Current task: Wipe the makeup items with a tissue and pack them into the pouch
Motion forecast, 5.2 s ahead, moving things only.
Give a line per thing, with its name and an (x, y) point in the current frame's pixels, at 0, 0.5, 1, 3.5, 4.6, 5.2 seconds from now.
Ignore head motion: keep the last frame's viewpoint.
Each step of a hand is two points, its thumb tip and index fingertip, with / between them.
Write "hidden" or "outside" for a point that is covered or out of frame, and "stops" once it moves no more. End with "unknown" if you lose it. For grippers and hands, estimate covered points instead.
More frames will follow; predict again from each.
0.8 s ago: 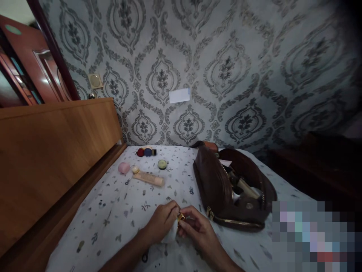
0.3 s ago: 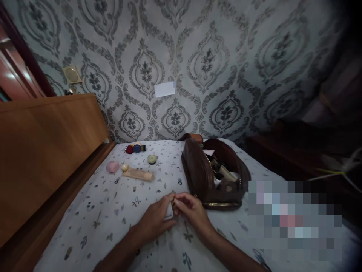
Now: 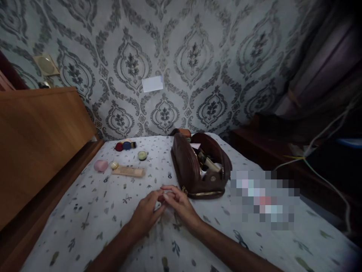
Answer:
gold cosmetic tube: (160, 199) (156, 203) (152, 207) (215, 154) (192, 130) (191, 134)
white tissue: (158, 205) (150, 210) (144, 216) (192, 174) (191, 169) (191, 169)
brown leather makeup pouch: (200, 166) (200, 166) (200, 166) (207, 158) (212, 159) (212, 160)
left hand: (162, 205)/(166, 195) (150, 187)/(154, 202) (148, 181)/(157, 194) (187, 174)/(201, 161) (192, 166)/(200, 158) (190, 167)/(201, 158)
right hand: (164, 197)/(161, 190) (151, 220)/(152, 202) (157, 210)/(152, 193) (219, 154)/(215, 155) (194, 129)/(192, 129) (194, 136)/(189, 135)

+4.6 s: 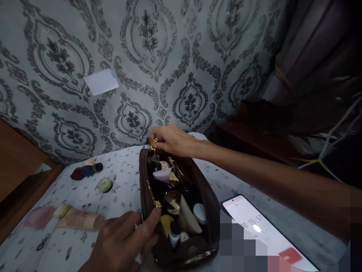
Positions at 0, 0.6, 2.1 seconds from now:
right hand: (156, 144)/(153, 143) (161, 150)/(155, 150) (157, 154)/(154, 153)

